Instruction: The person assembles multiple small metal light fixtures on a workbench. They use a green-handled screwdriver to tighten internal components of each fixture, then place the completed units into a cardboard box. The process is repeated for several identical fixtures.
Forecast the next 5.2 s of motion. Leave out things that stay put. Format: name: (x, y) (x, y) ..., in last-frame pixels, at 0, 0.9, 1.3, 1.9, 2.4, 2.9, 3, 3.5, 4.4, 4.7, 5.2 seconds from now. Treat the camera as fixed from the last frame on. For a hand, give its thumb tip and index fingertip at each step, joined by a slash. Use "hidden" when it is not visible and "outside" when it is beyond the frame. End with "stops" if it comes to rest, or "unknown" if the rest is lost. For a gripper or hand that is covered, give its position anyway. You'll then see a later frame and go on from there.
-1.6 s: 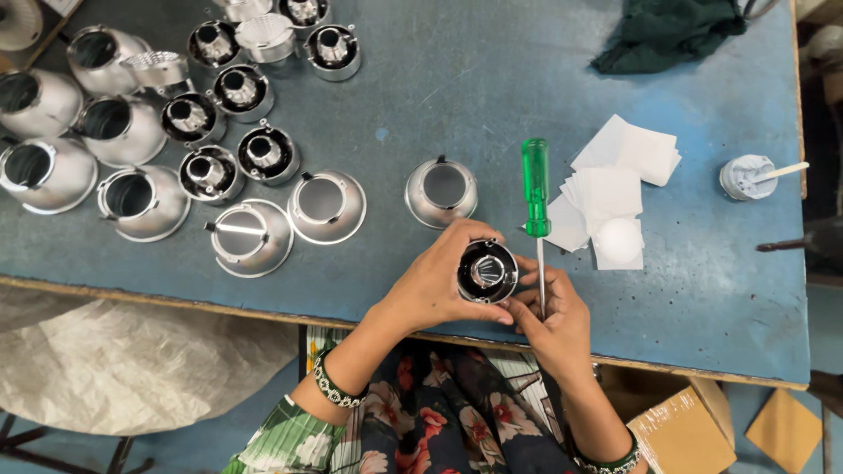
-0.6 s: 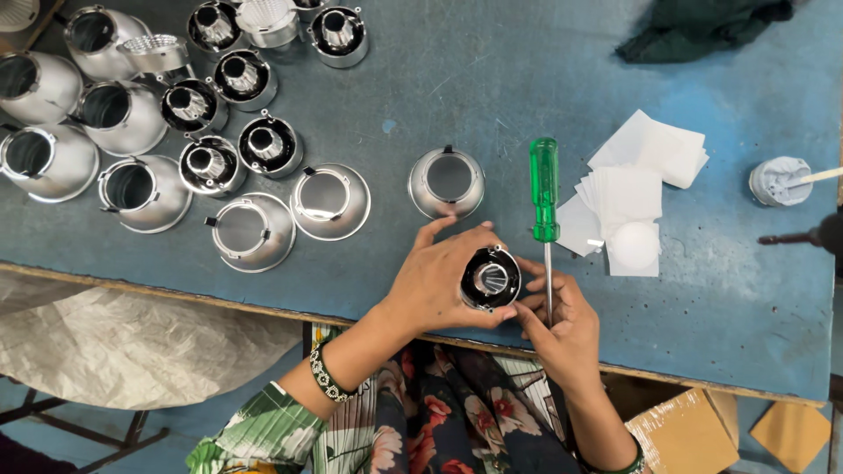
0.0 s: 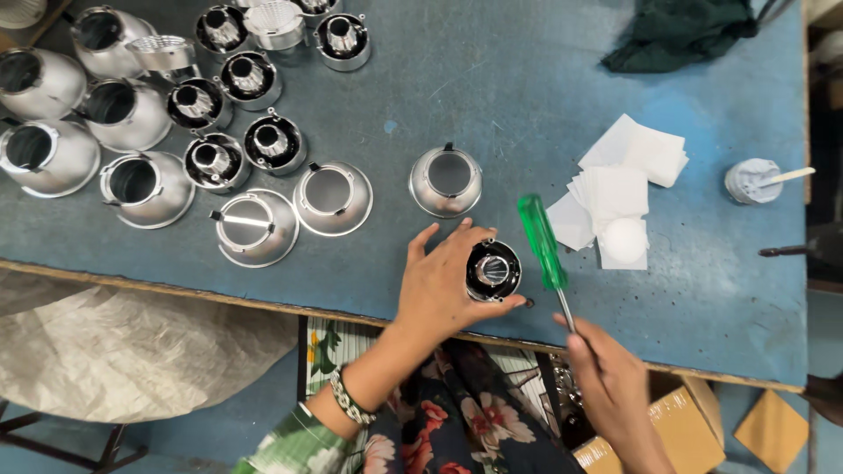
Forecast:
green-handled screwdriver: (553, 273) (566, 302) (543, 345) (546, 275) (631, 320) (534, 303) (551, 294) (622, 223) (610, 220) stops
assembled metal light fixture: (491, 271) (494, 276) (463, 253) (482, 278) (486, 274) (483, 274) (485, 271) (542, 146) (533, 141) stops
silver reflector cone: (445, 180) (445, 180) (445, 180) (445, 180) (445, 180) (445, 180) (445, 180) (445, 180) (472, 236) (466, 269) (466, 269)
left hand: (521, 304)/(490, 235) (520, 315)/(493, 238) (499, 298)/(453, 214) (502, 317)/(470, 236) (508, 312)/(477, 240) (508, 309)/(477, 237) (508, 310)/(477, 237) (554, 181)/(542, 96) (471, 281)/(468, 193) (448, 294)/(432, 209) (271, 176)/(267, 95)
right hand: (574, 340)/(566, 319) (586, 375)/(583, 343) (576, 410)/(567, 381) (569, 357)/(567, 316) (593, 385)/(603, 344) (559, 373)/(563, 337) (561, 367)/(564, 331) (596, 288)/(604, 257) (582, 284)/(592, 253) stops

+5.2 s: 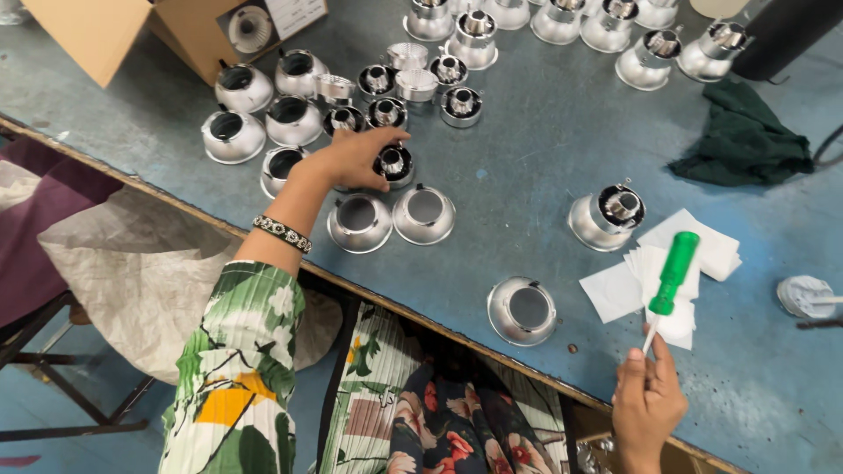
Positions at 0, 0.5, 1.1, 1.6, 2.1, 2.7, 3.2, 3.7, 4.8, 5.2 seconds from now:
green-handled screwdriver: (664, 300) (571, 301) (573, 242) (553, 250) (542, 252) (541, 256) (541, 264) (598, 340) (589, 332) (578, 361)
silver reflector cone: (523, 311) (523, 311) (517, 298) (507, 315) (509, 312) (516, 312) (513, 322) (522, 306) (526, 308) (512, 287)
chrome and black fixture insert: (393, 165) (526, 240) (491, 283) (521, 295) (523, 294) (526, 297) (521, 307) (528, 295) (533, 296) (509, 268)
left hand: (384, 191)/(403, 133) (519, 264)/(517, 202) (498, 300)/(475, 256) (527, 332)/(526, 255) (529, 330)/(532, 256) (542, 338)/(544, 272) (535, 341)/(531, 284) (556, 331)/(529, 267) (559, 343)/(532, 266) (545, 305)/(501, 241)
right hand: (630, 352)/(647, 327) (546, 359)/(576, 331) (549, 305)/(573, 273) (539, 326)/(559, 275) (533, 336)/(550, 277) (536, 337)/(551, 279) (541, 343)/(555, 284) (615, 413)/(622, 377) (608, 404)/(611, 377) (588, 433)/(589, 397)

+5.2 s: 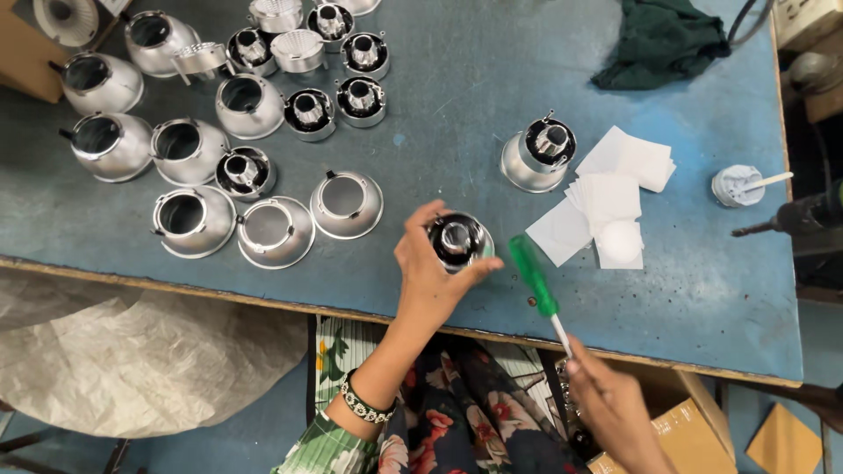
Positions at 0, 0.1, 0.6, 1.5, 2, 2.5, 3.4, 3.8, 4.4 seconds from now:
green-handled screwdriver: (545, 303) (522, 317) (528, 256) (542, 292) (552, 276) (532, 303) (618, 318) (563, 289) (505, 223)
silver reflector cone: (464, 257) (458, 253) (460, 275) (477, 278) (479, 274) (467, 270) (467, 270) (469, 273) (474, 273)
chrome and black fixture insert: (456, 238) (457, 231) (477, 262) (487, 266) (487, 262) (472, 249) (480, 250) stops
left hand: (501, 267)/(440, 209) (494, 266)/(425, 208) (469, 305)/(439, 227) (504, 304)/(483, 229) (502, 303)/(480, 230) (502, 312)/(441, 239) (500, 288)/(462, 223) stops
right hand: (568, 369)/(562, 334) (554, 379)/(546, 343) (551, 324)/(548, 289) (585, 363)/(585, 324) (574, 341)/(573, 307) (557, 367)/(551, 332) (576, 375)/(581, 338) (571, 361)/(572, 326) (545, 273)/(546, 244)

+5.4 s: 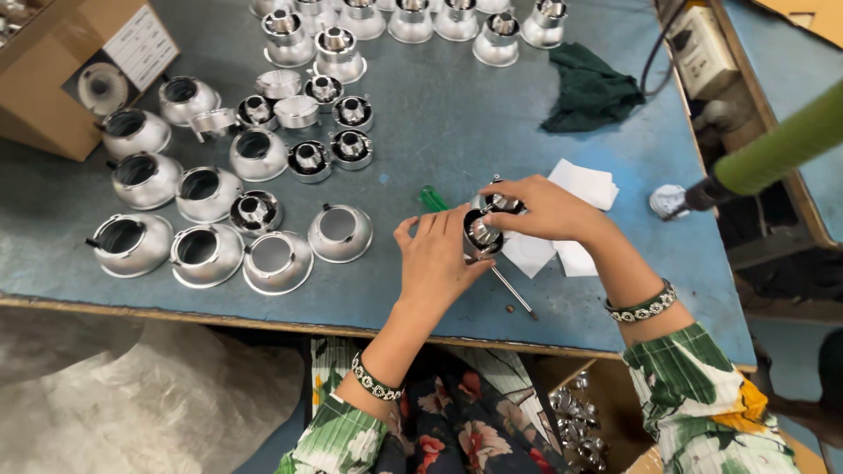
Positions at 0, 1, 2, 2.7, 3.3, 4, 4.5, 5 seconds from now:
green-handled screwdriver: (494, 269) (494, 269) (494, 269) (494, 269) (535, 240) (546, 259) (529, 263) (524, 286)
assembled metal light fixture: (502, 203) (610, 453) hidden hidden hidden hidden hidden hidden
silver reflector cone: (477, 248) (588, 443) hidden hidden hidden hidden hidden hidden
silver reflector cone: (278, 262) (278, 262) (278, 262) (278, 262) (350, 277) (408, 287) stops
silver reflector cone: (340, 232) (340, 232) (340, 232) (340, 232) (430, 263) (478, 274) stops
chrome and black fixture insert: (256, 212) (256, 212) (256, 212) (256, 212) (256, 212) (269, 220) (335, 243) (388, 270)
left hand: (490, 265)/(466, 205) (533, 352)/(535, 335) (557, 372)/(551, 354) (329, 285)/(283, 243) (436, 277)/(418, 230) (289, 239)/(263, 203) (361, 265)/(314, 204) (404, 294)/(380, 234)
right hand: (491, 221)/(482, 193) (624, 458)/(615, 440) (507, 435)/(504, 433) (528, 336)/(527, 317) (553, 290)/(542, 283) (548, 310)/(540, 301) (536, 313)/(527, 304) (514, 339)/(507, 334)

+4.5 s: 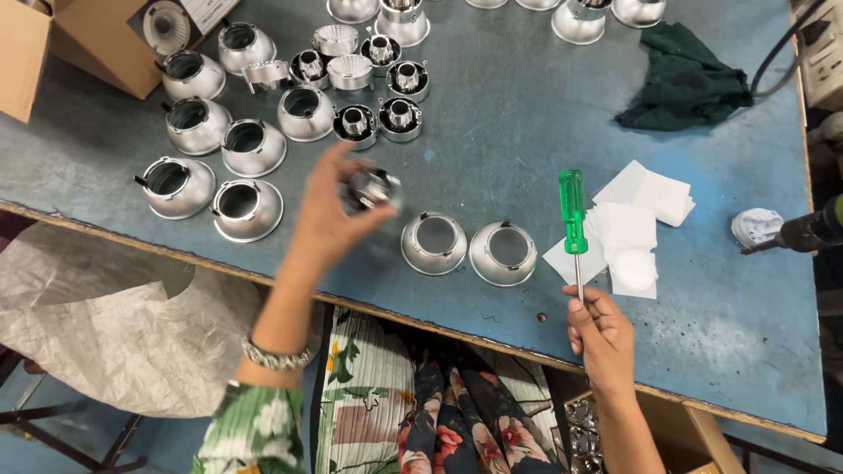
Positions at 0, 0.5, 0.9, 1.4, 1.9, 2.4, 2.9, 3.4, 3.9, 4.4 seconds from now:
green-handled screwdriver: (576, 245) (567, 268) (494, 236) (504, 231) (500, 225) (498, 226) (505, 224) (510, 229) (502, 234) (486, 241)
silver reflector cone: (433, 242) (433, 242) (443, 256) (432, 260) (434, 239) (440, 232) (447, 245) (459, 265) (458, 254) (449, 253)
chrome and black fixture insert: (371, 191) (418, 228) (416, 262) (448, 250) (448, 241) (448, 242) (454, 246) (463, 258) stops
left hand: (394, 218)/(354, 146) (433, 254)/(417, 187) (438, 289)/(416, 229) (476, 284)/(447, 210) (485, 274)/(446, 211) (479, 264)/(446, 225) (484, 275)/(459, 228) (480, 299)/(474, 232) (475, 301)/(461, 246) (477, 297)/(462, 235)
right hand: (573, 302)/(565, 291) (543, 324)/(536, 318) (497, 292)/(494, 278) (506, 283)/(501, 272) (504, 280)/(498, 270) (502, 282)/(494, 276) (501, 281)/(499, 270) (481, 295)/(507, 278) (480, 301)/(507, 287) (495, 306)/(500, 287)

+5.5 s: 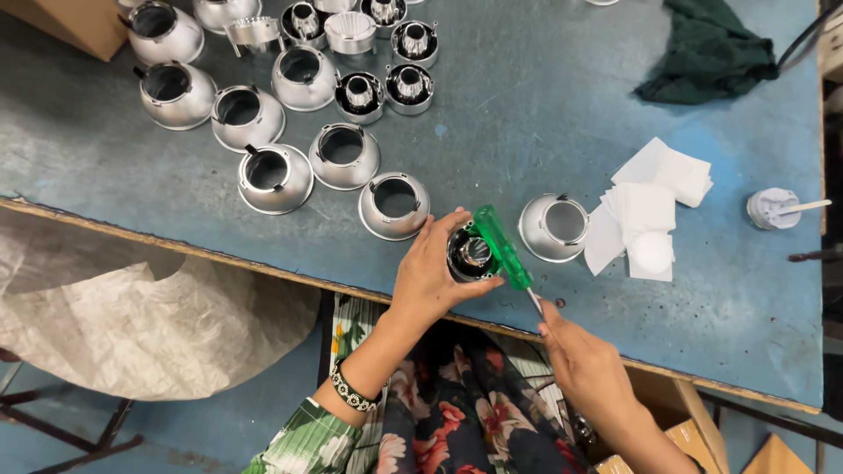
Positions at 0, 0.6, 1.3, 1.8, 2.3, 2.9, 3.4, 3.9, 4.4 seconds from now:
green-handled screwdriver: (518, 276) (542, 280) (548, 280) (683, 312) (658, 311) (558, 282) (488, 213) (488, 221) (488, 221)
silver reflector cone: (470, 265) (490, 266) (489, 273) (489, 270) (479, 269) (481, 272) (489, 290) (636, 450) hidden
chrome and black fixture insert: (474, 252) (496, 245) (494, 260) (496, 259) (487, 257) (488, 262) (464, 266) (632, 429) hidden
left hand: (498, 280)/(461, 214) (510, 302)/(461, 235) (511, 295)/(490, 224) (516, 293)/(491, 223) (497, 303)/(478, 212) (492, 306)/(481, 219) (486, 307)/(459, 226) (614, 471)/(653, 411) (583, 438)/(604, 406)
right hand: (559, 326)/(558, 300) (558, 350)/(547, 318) (580, 352)/(580, 315) (618, 367)/(622, 331) (631, 340)/(636, 319) (591, 336)/(586, 303) (527, 284)/(533, 244) (595, 448)/(643, 398) (576, 373)/(601, 373)

